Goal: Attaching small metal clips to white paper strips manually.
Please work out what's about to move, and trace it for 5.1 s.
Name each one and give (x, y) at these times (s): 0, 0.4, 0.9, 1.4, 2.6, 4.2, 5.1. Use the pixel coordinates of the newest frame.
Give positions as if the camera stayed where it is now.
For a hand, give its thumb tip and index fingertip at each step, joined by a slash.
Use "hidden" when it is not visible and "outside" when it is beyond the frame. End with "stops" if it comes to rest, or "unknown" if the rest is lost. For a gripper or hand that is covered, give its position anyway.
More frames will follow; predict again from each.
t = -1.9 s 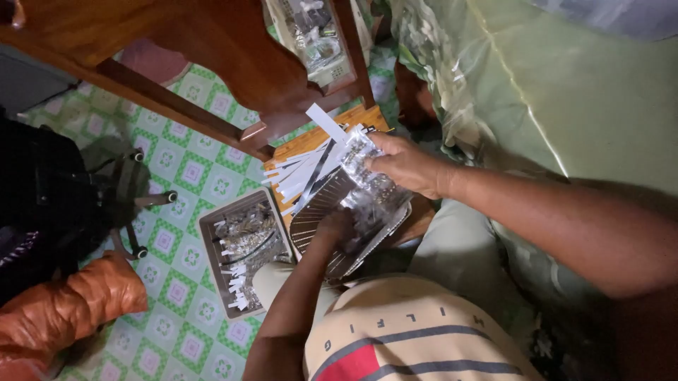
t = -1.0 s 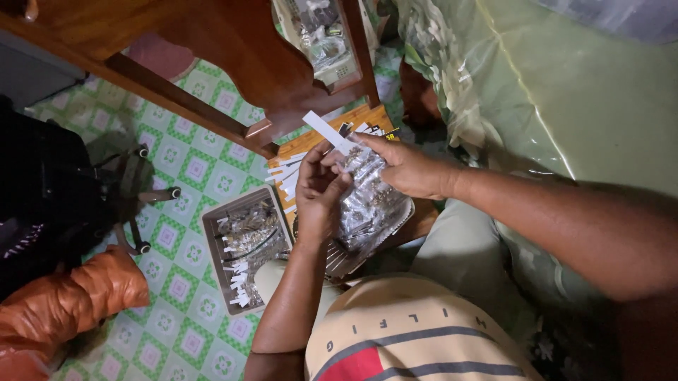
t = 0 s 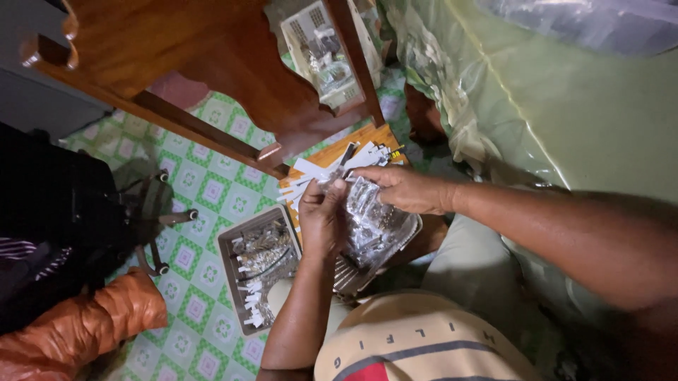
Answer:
white paper strip with clear packets of metal clips: (360, 205) (358, 204) (361, 207) (368, 209) (373, 197) (316, 195) (371, 214)
left hand: (338, 177)/(336, 182) (335, 181)/(333, 178) (343, 184)/(340, 179) (351, 185)/(348, 184) (378, 214)/(326, 167) unknown
right hand: (383, 198)/(351, 172) (377, 193)/(350, 175) (372, 192)/(346, 156) (359, 191)/(345, 183) (365, 174)/(365, 168) (316, 206)/(293, 191) (364, 194)/(355, 185)

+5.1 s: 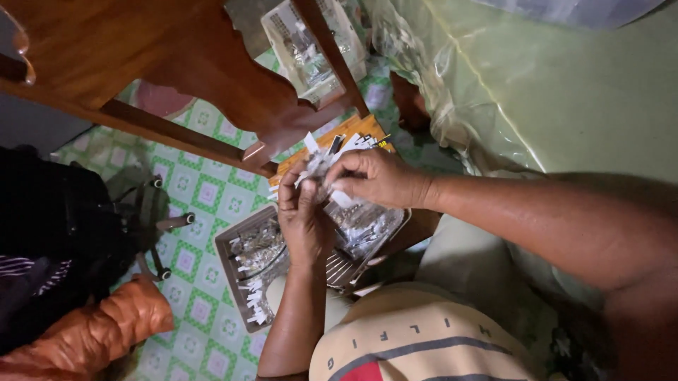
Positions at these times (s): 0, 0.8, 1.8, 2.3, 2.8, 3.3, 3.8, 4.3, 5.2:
white paper strip with clear packets of metal clips: (344, 201) (357, 195) (334, 195) (342, 199) (343, 208) (361, 204) (351, 210) (341, 214) (359, 206)
left hand: (304, 179)/(295, 162) (352, 211)/(337, 189) (311, 181)/(308, 172) (313, 186)/(310, 179) (316, 210)/(306, 181) (351, 218)/(336, 196) (326, 198)/(325, 194) (314, 198)/(314, 195) (355, 220)/(334, 196)
right hand: (336, 182)/(327, 175) (338, 161)/(335, 157) (339, 189)/(313, 180) (345, 183)/(327, 179) (334, 179)/(328, 175) (338, 166)/(337, 169) (331, 178)/(323, 168) (344, 206)/(314, 186) (336, 175)/(334, 169)

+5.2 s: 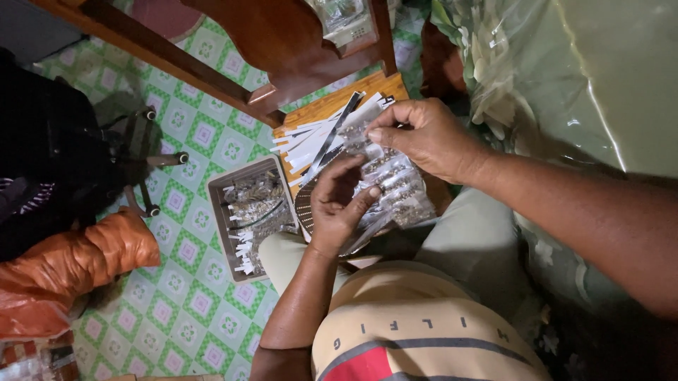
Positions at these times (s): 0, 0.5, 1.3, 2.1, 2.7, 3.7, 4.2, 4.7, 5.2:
white paper strip with clear packets of metal clips: (388, 175) (375, 180) (376, 183) (374, 187) (365, 190) (384, 180) (368, 176) (363, 177) (374, 172)
left hand: (379, 189)/(360, 158) (348, 162)/(346, 155) (346, 176)/(345, 147) (362, 166)/(347, 148) (342, 157)/(332, 143) (379, 203)/(351, 155) (354, 173)/(352, 166) (345, 169)/(341, 164) (370, 213)/(356, 159)
right hand: (368, 134)/(366, 126) (361, 146)/(346, 125) (366, 154)/(352, 136) (360, 156)/(348, 138) (374, 187)/(338, 134) (374, 155)/(367, 133) (370, 199)/(349, 126) (381, 194)/(342, 129) (375, 173)/(352, 120)

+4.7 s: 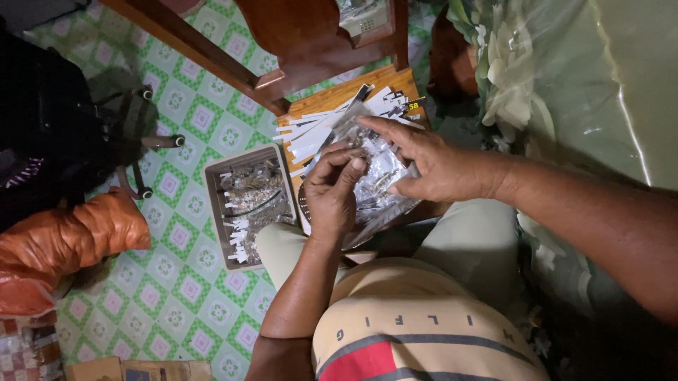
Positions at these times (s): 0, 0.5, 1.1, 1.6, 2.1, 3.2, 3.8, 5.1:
white paper strip with clear packets of metal clips: (376, 169) (391, 164) (396, 152) (344, 154) (186, 235) (256, 232) stops
gray slotted plastic basket: (363, 201) (363, 201) (363, 201) (363, 201) (363, 201) (363, 201) (361, 189) (383, 215)
left hand: (360, 160)/(356, 155) (385, 206)/(372, 150) (340, 177)/(315, 142) (285, 179)/(257, 156) (189, 248)/(180, 254) (270, 269)/(263, 274) (251, 217)/(240, 213) (370, 179)/(376, 179)
right hand: (395, 188)/(360, 118) (390, 166)/(371, 110) (404, 182)/(385, 165) (403, 187)/(380, 181) (450, 167)/(429, 154) (469, 168)/(448, 157) (433, 183)/(414, 171) (430, 166)/(421, 144)

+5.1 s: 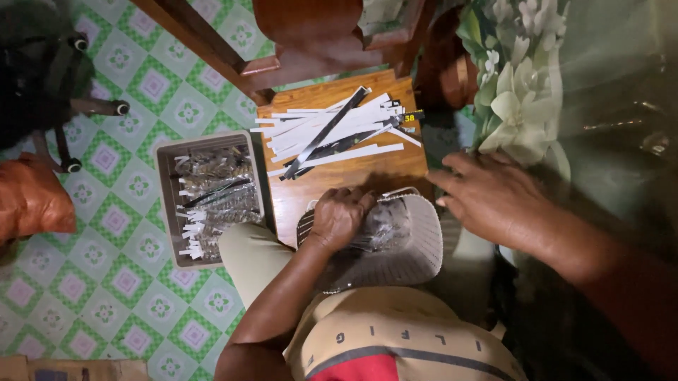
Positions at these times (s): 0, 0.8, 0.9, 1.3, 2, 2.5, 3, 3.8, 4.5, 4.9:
gray slotted plastic basket: (373, 239) (359, 234) (358, 230) (358, 201) stops
long black strip: (325, 132) (325, 132) (325, 132) (325, 132) (325, 132) (325, 132) (325, 132) (351, 98) (345, 113) (352, 118)
left hand: (366, 202)/(371, 202) (347, 196)/(356, 185) (348, 189)/(356, 181) (349, 160)/(348, 163) (330, 123)/(326, 125) (330, 119)/(328, 119) (330, 141)/(336, 120) (346, 114)/(342, 107) (341, 121)/(340, 115) (346, 124)/(335, 120)
right hand: (439, 204)/(430, 178) (443, 202)/(430, 180) (442, 205)/(428, 180) (436, 207)/(428, 183) (433, 209)/(424, 195) (425, 211)/(416, 188) (450, 210)/(425, 198) (436, 215)/(421, 195) (435, 224)/(423, 204) (440, 228)/(424, 208)

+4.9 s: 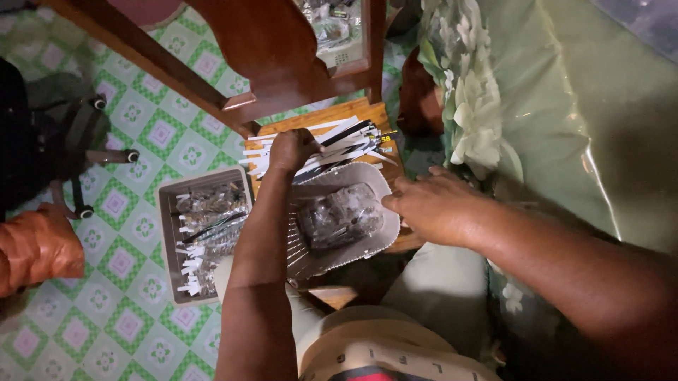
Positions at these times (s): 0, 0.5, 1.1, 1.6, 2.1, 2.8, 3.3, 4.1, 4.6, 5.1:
long white paper strip: (302, 130) (302, 130) (303, 133) (298, 95) (318, 124) (330, 121) (330, 104) (338, 119) (342, 136) (345, 137)
left hand: (323, 148)/(314, 144) (323, 155)/(317, 143) (321, 131)/(318, 127) (304, 109)/(305, 100) (318, 125)/(318, 113) (365, 241)/(360, 222) (372, 262)/(363, 255) (380, 270)/(375, 249) (342, 211)/(343, 204) (360, 199)/(360, 199)
right hand: (403, 230)/(388, 213) (406, 225)/(396, 210) (402, 222)/(393, 205) (368, 185)/(357, 157) (363, 187)/(357, 181) (370, 184)/(365, 180) (372, 180)/(365, 176) (368, 186)/(358, 176) (374, 191)/(359, 173) (376, 185)/(363, 169)

